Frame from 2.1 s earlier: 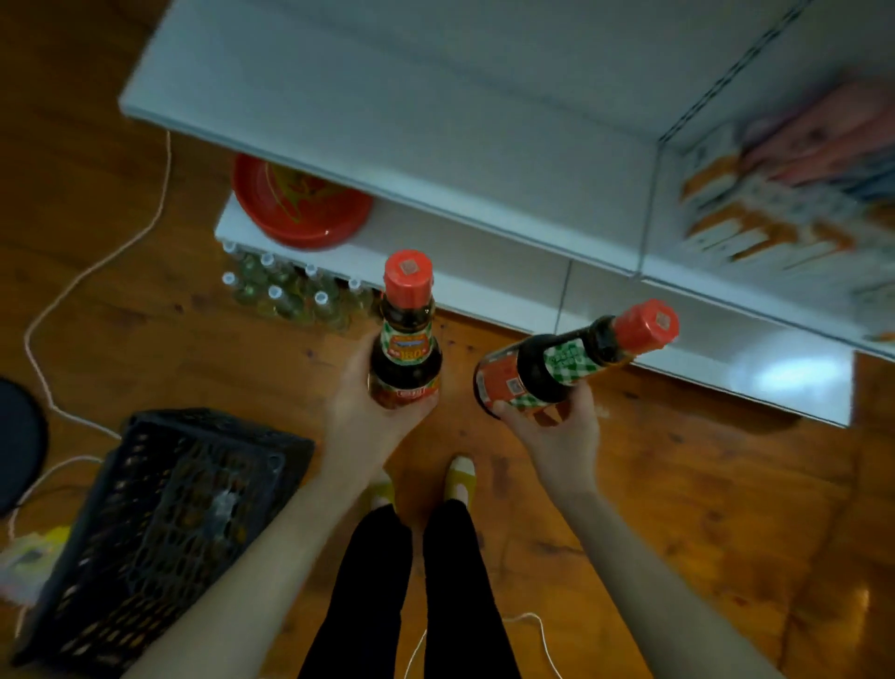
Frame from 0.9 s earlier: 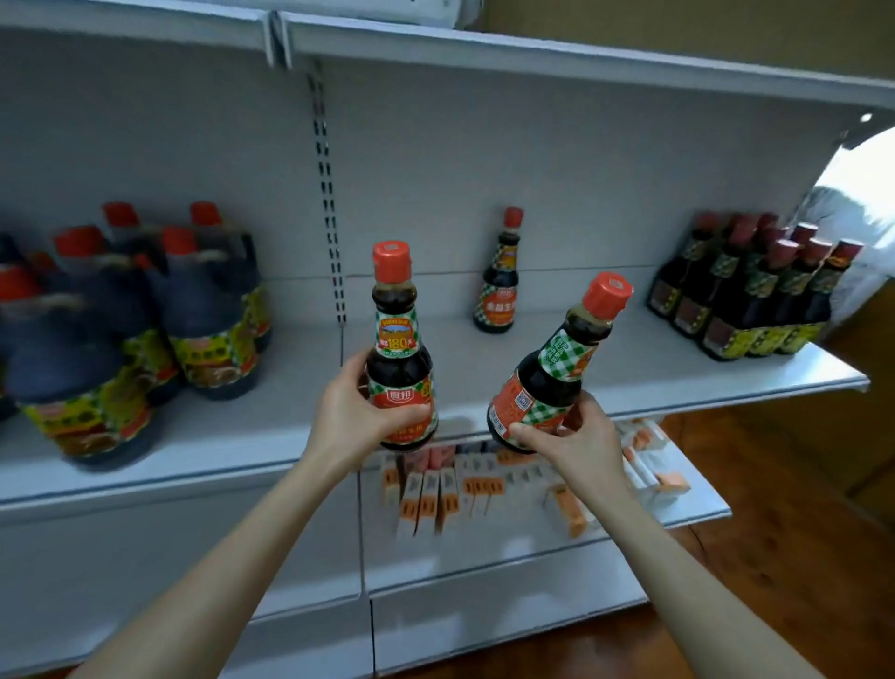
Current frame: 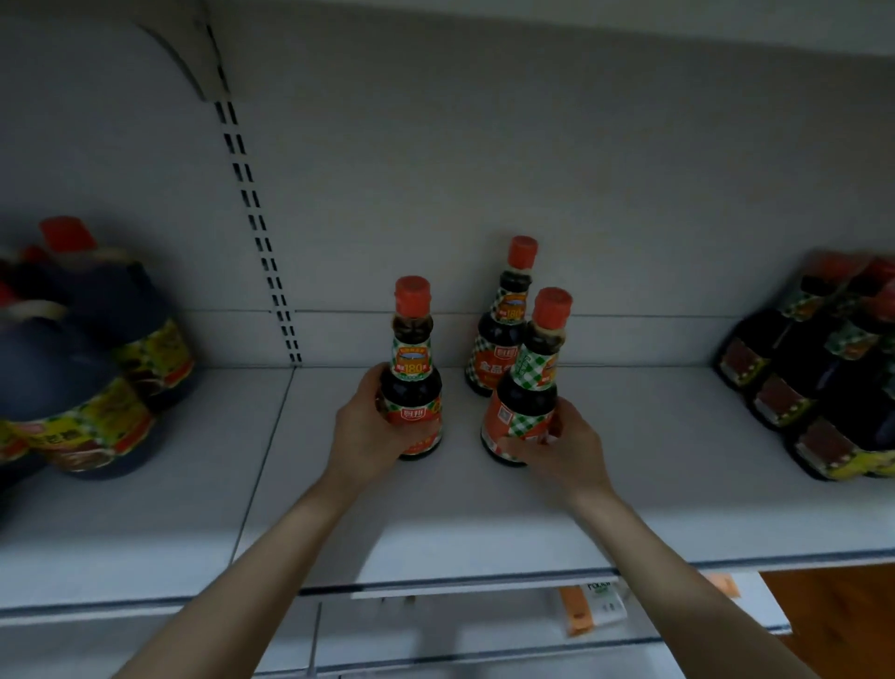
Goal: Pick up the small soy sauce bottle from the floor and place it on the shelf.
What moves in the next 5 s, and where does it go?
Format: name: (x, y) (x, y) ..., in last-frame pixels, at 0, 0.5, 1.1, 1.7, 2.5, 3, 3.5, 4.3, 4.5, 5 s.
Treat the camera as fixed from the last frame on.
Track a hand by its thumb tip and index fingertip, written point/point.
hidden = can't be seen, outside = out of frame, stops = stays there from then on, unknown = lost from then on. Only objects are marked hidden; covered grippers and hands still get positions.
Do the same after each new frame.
small red-capped soy sauce bottle: (411, 375) (411, 374) (412, 374) (431, 328) (429, 321) (428, 318) (441, 327) stops
small red-capped soy sauce bottle: (527, 385) (524, 390) (515, 366) (515, 370) (514, 369) (510, 366) (534, 365) stops
left hand: (436, 423)/(406, 366) (436, 424)/(402, 364) (439, 439)/(406, 372) (448, 385)/(410, 332) (438, 395)/(415, 364) (442, 390)/(412, 365) (248, 532)/(206, 469) outside outside outside
right hand: (499, 439)/(531, 398) (491, 451)/(516, 438) (480, 434)/(510, 395) (492, 439)/(520, 397) (490, 439)/(517, 397) (492, 441)/(517, 399) (476, 493)/(518, 442) outside outside outside

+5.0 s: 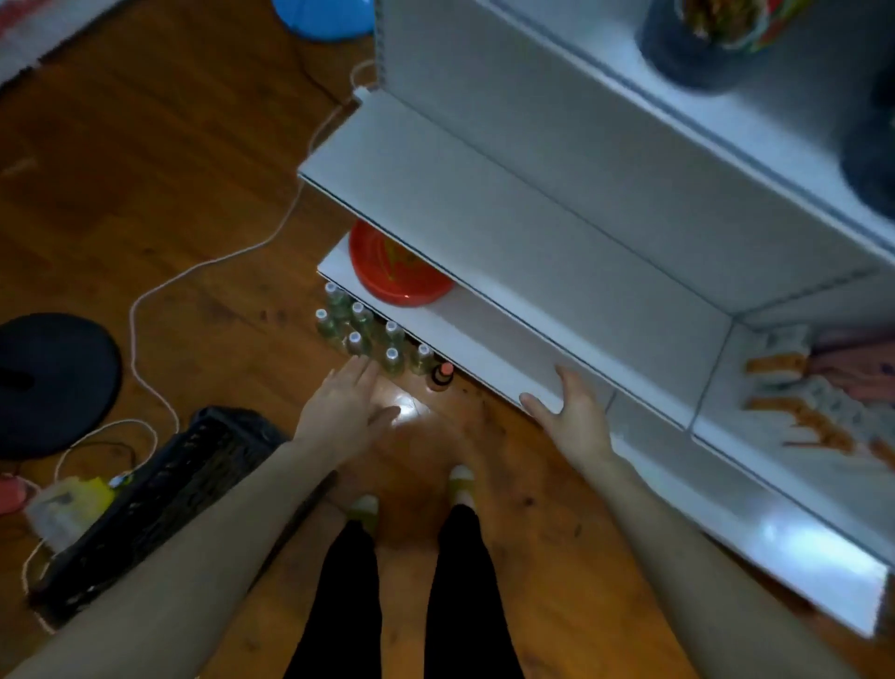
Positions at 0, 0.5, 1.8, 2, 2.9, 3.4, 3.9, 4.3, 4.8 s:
small red-capped soy sauce bottle: (442, 375) (442, 375) (454, 386) (458, 403) (721, 446) outside outside outside outside
left hand: (399, 401)/(373, 351) (404, 435)/(391, 402) (448, 414)/(445, 388) (449, 435)/(443, 403) (635, 518)/(651, 437) outside outside outside outside
right hand: (524, 393)/(556, 361) (465, 446)/(495, 425) (440, 401)/(456, 384) (443, 416)/(460, 399) (664, 471)/(714, 421) outside outside outside outside

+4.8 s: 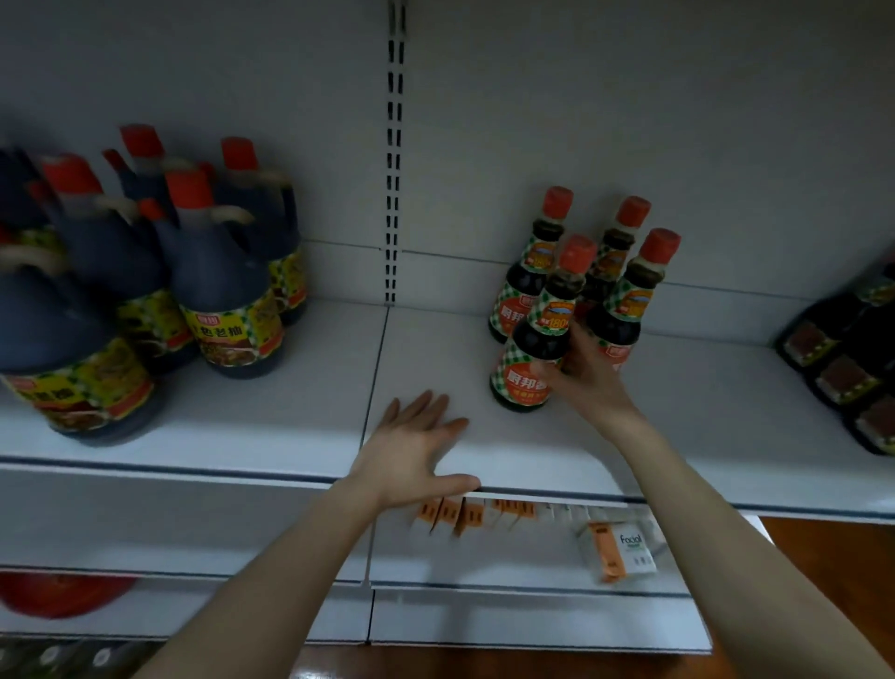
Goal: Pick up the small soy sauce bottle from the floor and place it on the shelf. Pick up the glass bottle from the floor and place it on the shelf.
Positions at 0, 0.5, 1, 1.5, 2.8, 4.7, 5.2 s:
small red-capped soy sauce bottle: (540, 333) (549, 328) (546, 312) (547, 312) (429, 457) hidden hidden
clear glass bottle with yellow label: hidden hidden hidden hidden hidden (116, 665) outside
left hand: (481, 488)/(468, 413) (484, 481)/(469, 412) (482, 480)/(467, 413) (485, 486)/(468, 411) outside outside outside
right hand: (527, 361)/(541, 312) (512, 378)/(544, 347) (509, 369)/(546, 337) (506, 371)/(545, 340) (21, 670)/(124, 557) outside/(151, 649) outside

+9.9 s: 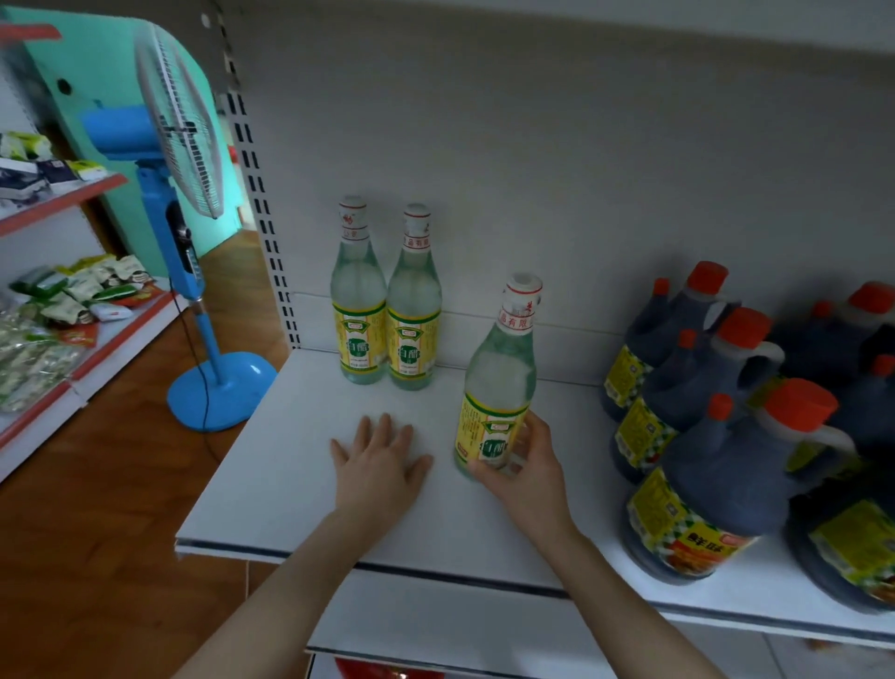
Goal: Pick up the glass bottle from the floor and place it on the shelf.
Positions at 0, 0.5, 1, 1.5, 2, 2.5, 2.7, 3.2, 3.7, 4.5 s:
clear glass bottle with yellow label: (498, 381) (476, 319) (468, 306) stops
left hand: (430, 450)/(410, 417) (426, 454)/(408, 418) (425, 454)/(409, 419) (425, 455)/(409, 420) (421, 456)/(382, 430) outside outside outside outside outside
right hand: (468, 466)/(508, 417) (443, 391)/(480, 362) (444, 377)/(470, 349) (443, 380)/(472, 350) (451, 433)/(478, 392) outside/(379, 594) outside outside outside outside

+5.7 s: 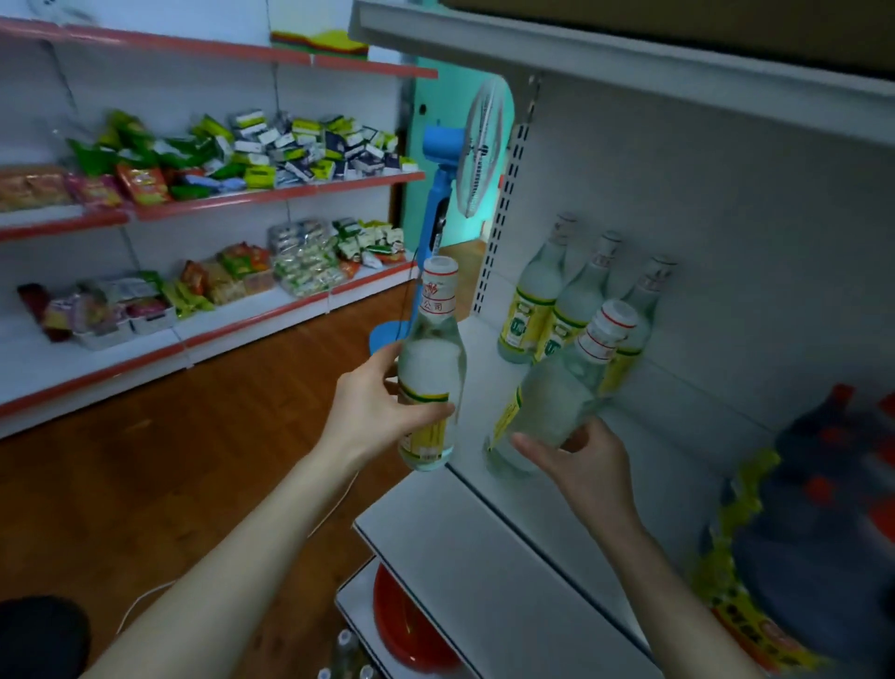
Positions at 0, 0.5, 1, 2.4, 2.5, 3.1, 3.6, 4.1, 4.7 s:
clear glass bottle with yellow label: (431, 367) (465, 323) (481, 324) (512, 301) stops
clear glass bottle with yellow label: (557, 395) (549, 373) (550, 370) (554, 369) (555, 368) (557, 354) (559, 341) (562, 335) (566, 337)
left hand: (450, 403)/(414, 336) (478, 353)/(467, 303) (469, 393)/(463, 354) (498, 368)/(483, 346) (499, 368)/(482, 346) (479, 394)/(472, 366) stops
right hand: (514, 439)/(538, 417) (515, 398)/(542, 386) (517, 399)/(557, 391) (523, 405)/(554, 385) (526, 406)/(554, 383) (528, 390)/(556, 372) (526, 378)/(558, 363) (519, 374)/(566, 356) (511, 389)/(550, 378)

